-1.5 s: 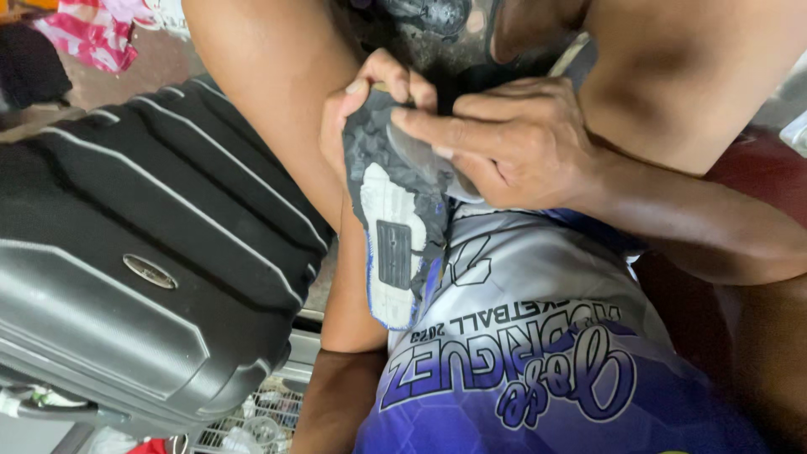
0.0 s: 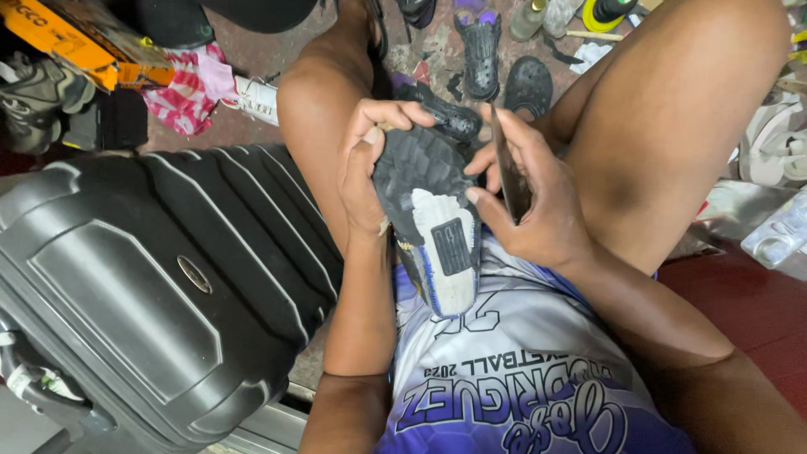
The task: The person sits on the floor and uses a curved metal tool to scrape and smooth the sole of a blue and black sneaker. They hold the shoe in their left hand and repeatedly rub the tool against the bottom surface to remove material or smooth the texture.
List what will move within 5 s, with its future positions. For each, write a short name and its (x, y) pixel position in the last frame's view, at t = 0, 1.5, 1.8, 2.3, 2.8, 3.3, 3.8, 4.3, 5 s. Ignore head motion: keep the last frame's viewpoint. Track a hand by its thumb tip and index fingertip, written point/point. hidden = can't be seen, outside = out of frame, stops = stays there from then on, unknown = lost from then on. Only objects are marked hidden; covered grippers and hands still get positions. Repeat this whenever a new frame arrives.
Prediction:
blue and black sneaker: (431, 214) (413, 182) (401, 137) (431, 117) (458, 132) stops
blue and black sneaker: (416, 10) (416, 10) (416, 10) (416, 10) (416, 10) (416, 10) (416, 10) outside outside
curved metal knife: (511, 170) (597, 121) (691, 97) (668, 86) (633, 81) (649, 60) (638, 26) outside (620, 42)
left hand: (371, 137)/(399, 128) (350, 78)/(367, 99) (368, 34)/(374, 55) (383, 55)/(387, 58) (450, 217)/(448, 219) (521, 137)/(527, 123) (431, 11)/(427, 0) outside/(390, 8) (400, 25)/(424, 9)
right hand: (470, 196)/(499, 107) (579, 132)/(558, 96) (716, 49)/(676, 79) (688, 47)/(665, 69) (646, 42)/(626, 63) (649, 33)/(631, 60) (623, 25)/outside (632, 0)/outside (588, 46)/outside

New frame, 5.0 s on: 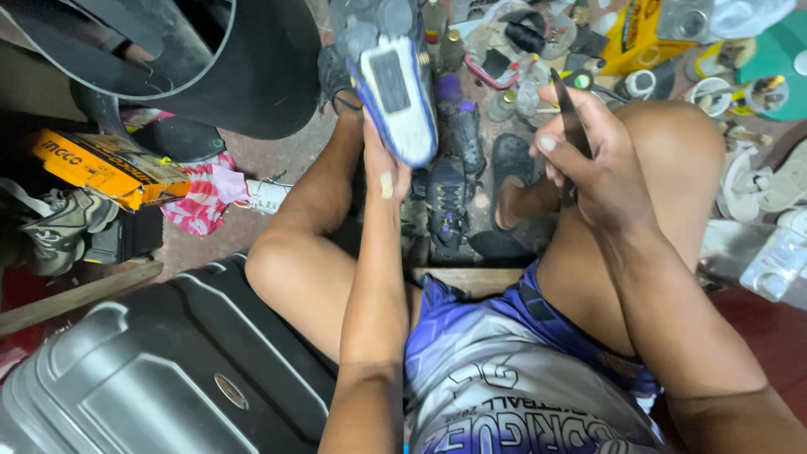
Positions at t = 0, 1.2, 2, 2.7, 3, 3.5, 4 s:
blue and black sneaker: (388, 69) (551, 260) (500, 427) (455, 363) (451, 349) (446, 327) (442, 332)
curved metal knife: (572, 132) (582, 181) (492, 262) (493, 244) (438, 233) (423, 216) (409, 216)
left hand: (367, 117)/(387, 100) (437, 289)/(423, 306) (354, 288)/(434, 291) (430, 205)/(463, 241) (431, 207)/(456, 218) (416, 210)/(415, 168) (433, 213)/(441, 196)
right hand: (544, 141)/(546, 94) (580, 182)/(534, 135) (493, 268)/(452, 229) (507, 238)/(471, 191) (446, 218)/(432, 189) (421, 202)/(399, 172) (405, 202)/(395, 174)

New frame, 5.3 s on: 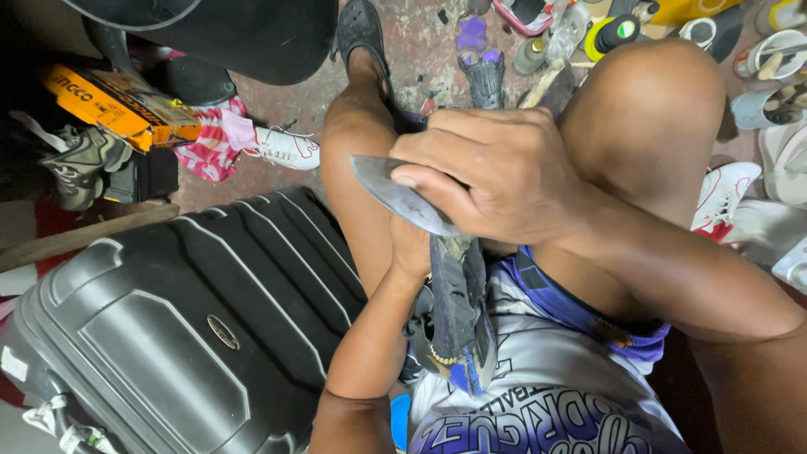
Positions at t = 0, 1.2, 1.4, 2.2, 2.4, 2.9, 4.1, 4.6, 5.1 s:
curved metal knife: (406, 197) (412, 189) (420, 193) (426, 188) (428, 197) (443, 222) (433, 216) (442, 199) (438, 219)
left hand: (461, 209)/(449, 182) (418, 166)/(441, 163) (418, 166)/(439, 162) (420, 170)/(443, 174) (421, 169)/(440, 175) (402, 152)/(422, 187) (395, 159)/(427, 179) (404, 160)/(434, 178) (403, 155)/(426, 176)
right hand: (402, 171)/(404, 148) (411, 166)/(392, 142) (417, 173)/(397, 152) (427, 167)/(401, 141) (428, 176)/(403, 151) (446, 206)/(412, 189) (434, 194)/(409, 178) (448, 177)/(417, 157) (442, 194)/(411, 180)

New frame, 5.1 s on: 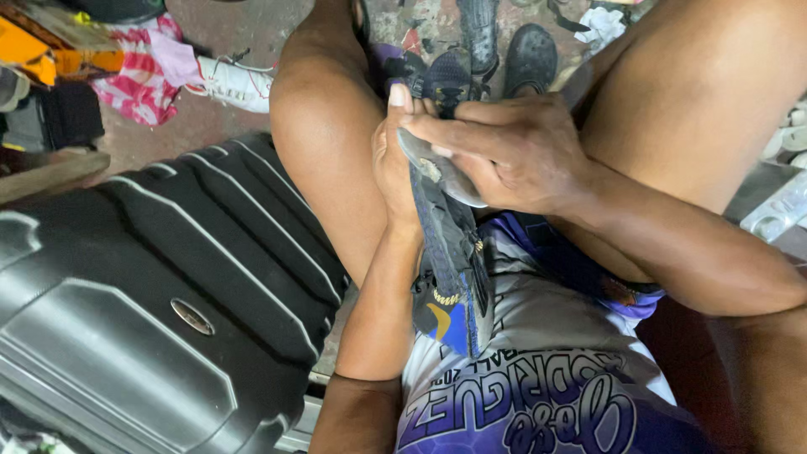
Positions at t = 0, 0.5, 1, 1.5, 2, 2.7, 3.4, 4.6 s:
curved metal knife: (444, 169) (438, 147) (446, 184) (442, 157) (434, 172) (424, 135) (442, 178) (449, 186)
left hand: (396, 92)/(423, 119) (402, 103)/(429, 124) (390, 84)/(410, 136) (389, 89)/(419, 140) (385, 80)/(407, 131) (398, 92)/(421, 135) (388, 74)/(404, 108) (394, 84)/(414, 133)
right hand: (446, 139)/(412, 120) (442, 126)/(410, 101) (450, 158)/(415, 144) (448, 131)/(420, 107) (445, 139)/(415, 118) (437, 115)/(411, 81) (450, 151)/(423, 132) (453, 160)/(423, 144)

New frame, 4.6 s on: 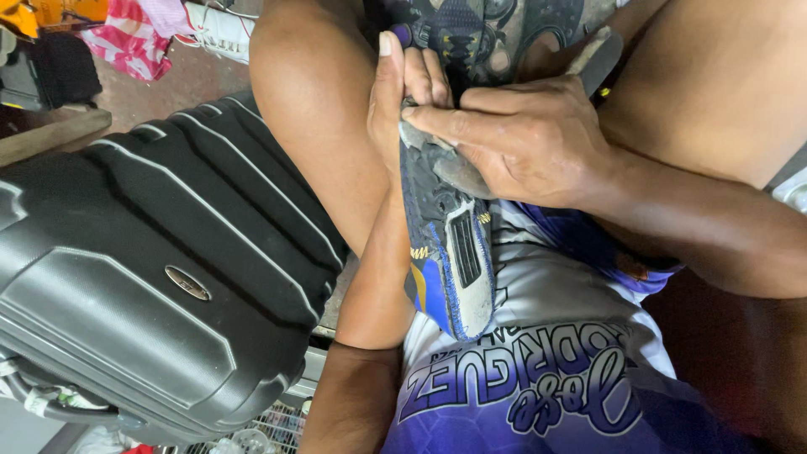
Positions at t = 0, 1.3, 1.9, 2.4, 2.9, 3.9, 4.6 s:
blue and black sneaker: (446, 217) (451, 219) (456, 217) (456, 217) (460, 214) (457, 221) (463, 222)
curved metal knife: (451, 164) (438, 138) (465, 167) (477, 172) (476, 164) (475, 176) (492, 76)
left hand: (388, 40)/(412, 99) (398, 43)/(422, 95) (412, 39)/(435, 100) (408, 35)/(435, 96) (414, 33)/(440, 93) (419, 27)/(443, 98) (435, 35)/(469, 71)
right hand: (455, 133)/(421, 115) (460, 114)/(419, 94) (467, 143)/(425, 129) (477, 152)/(466, 143) (486, 140)/(439, 125) (477, 178)/(432, 165) (502, 33)/(478, 7)

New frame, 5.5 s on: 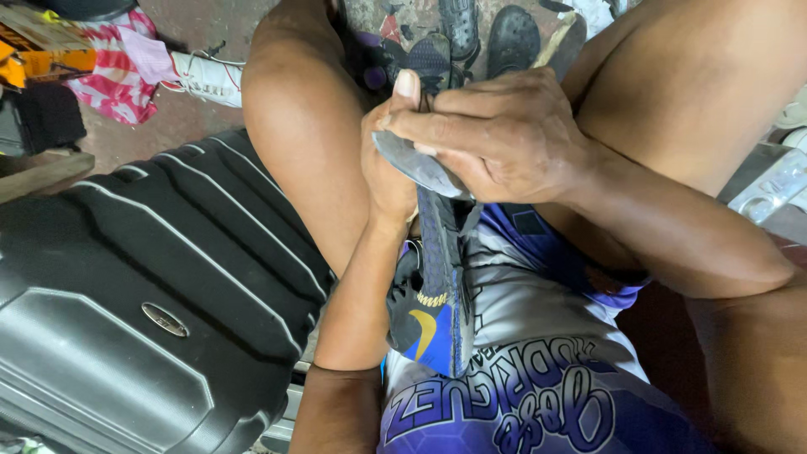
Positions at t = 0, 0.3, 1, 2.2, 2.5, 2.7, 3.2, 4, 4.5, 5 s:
blue and black sneaker: (435, 255) (434, 255) (433, 254) (425, 252) (425, 253) (426, 254) (418, 250) (427, 253) (424, 249) (420, 252)
curved metal knife: (422, 166) (447, 184) (440, 181) (441, 202) (412, 178) (416, 185) (434, 204) (402, 163) (427, 189) (411, 187)
left hand: (398, 82)/(424, 133) (406, 77)/(415, 136) (410, 83)/(417, 139) (393, 82)/(410, 136) (404, 87)/(418, 135) (404, 88)/(413, 142) (381, 79)/(401, 133) (417, 118)/(412, 87) (387, 79)/(398, 137) (395, 81)/(404, 135)
right hand: (433, 142)/(397, 122) (457, 163)/(419, 153) (455, 158)/(413, 146) (454, 183)/(415, 180) (431, 146)/(380, 141) (441, 157)/(387, 147) (447, 177)/(406, 175) (405, 144)/(377, 120) (448, 162)/(401, 156) (430, 158)/(387, 152)

